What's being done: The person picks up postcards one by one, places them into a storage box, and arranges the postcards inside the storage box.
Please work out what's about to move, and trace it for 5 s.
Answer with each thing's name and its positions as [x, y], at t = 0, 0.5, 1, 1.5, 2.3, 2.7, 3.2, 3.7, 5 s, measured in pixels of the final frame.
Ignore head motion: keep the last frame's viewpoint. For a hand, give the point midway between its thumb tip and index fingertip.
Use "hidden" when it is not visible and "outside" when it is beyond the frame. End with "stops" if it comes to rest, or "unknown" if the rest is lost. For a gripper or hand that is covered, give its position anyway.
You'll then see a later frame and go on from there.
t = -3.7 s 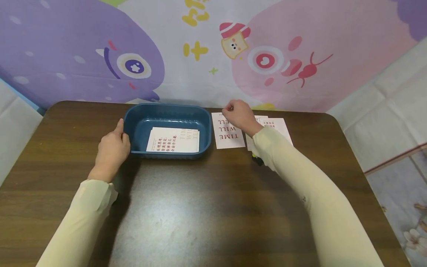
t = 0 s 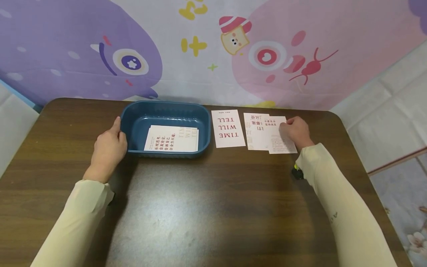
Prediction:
white postcard with two short lines of red Chinese text: [279, 134] [279, 135] [279, 135] [280, 134] [282, 134] [281, 134] [281, 132] [274, 131] [262, 127]
right hand: [280, 125] [280, 129] [279, 129] [280, 128] [287, 123] [280, 119] [270, 116] [261, 117] [248, 113]

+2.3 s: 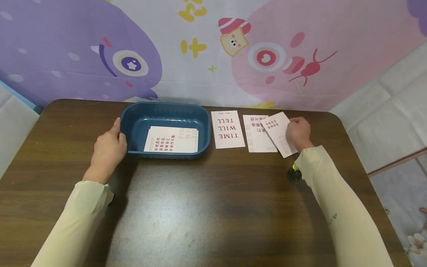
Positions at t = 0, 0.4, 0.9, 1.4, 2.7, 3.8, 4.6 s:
white postcard with two short lines of red Chinese text: [282, 134] [281, 134] [281, 133] [273, 132] [262, 128] [247, 127] [234, 126]
right hand: [286, 123] [279, 120] [269, 117] [260, 118] [247, 114] [234, 113] [221, 112]

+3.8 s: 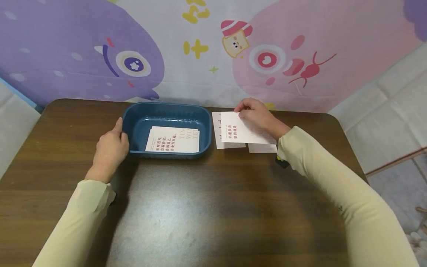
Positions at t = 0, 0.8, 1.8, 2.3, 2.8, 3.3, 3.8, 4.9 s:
white postcard with two short lines of red Chinese text: [248, 128] [235, 126] [218, 123] [213, 123] [207, 123] [201, 123] [198, 123] [185, 123]
right hand: [235, 114] [222, 113] [206, 110] [201, 110] [196, 110] [190, 110] [187, 110] [177, 109]

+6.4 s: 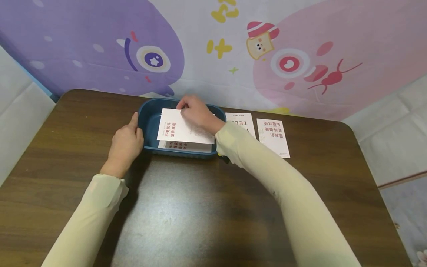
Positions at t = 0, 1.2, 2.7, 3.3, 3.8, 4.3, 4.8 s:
white postcard with two short lines of red Chinese text: [186, 126] [185, 131] [185, 136] stops
right hand: [181, 111] [179, 117] [179, 123] [179, 125] [178, 127] [179, 127] [182, 123]

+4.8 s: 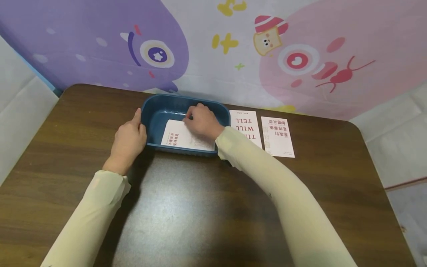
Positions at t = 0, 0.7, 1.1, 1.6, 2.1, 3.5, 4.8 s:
right hand: [185, 120] [199, 112] [212, 107] [224, 108] [239, 110] [272, 119] [279, 132]

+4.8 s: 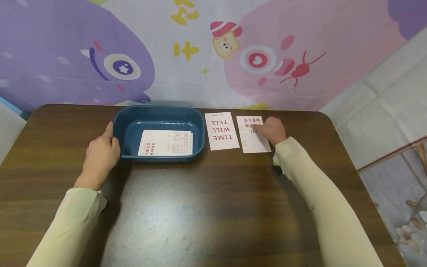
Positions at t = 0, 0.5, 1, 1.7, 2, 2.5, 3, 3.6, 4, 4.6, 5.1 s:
white postcard with three lines of large red Chinese text: [254, 134] [253, 134] [254, 133] [256, 132] [257, 131] [249, 129] [245, 127] [239, 125] [234, 125] [227, 124] [221, 124]
right hand: [254, 130] [253, 129] [257, 126] [258, 118] [252, 118] [238, 116] [233, 113] [226, 112] [221, 111] [215, 111] [209, 111]

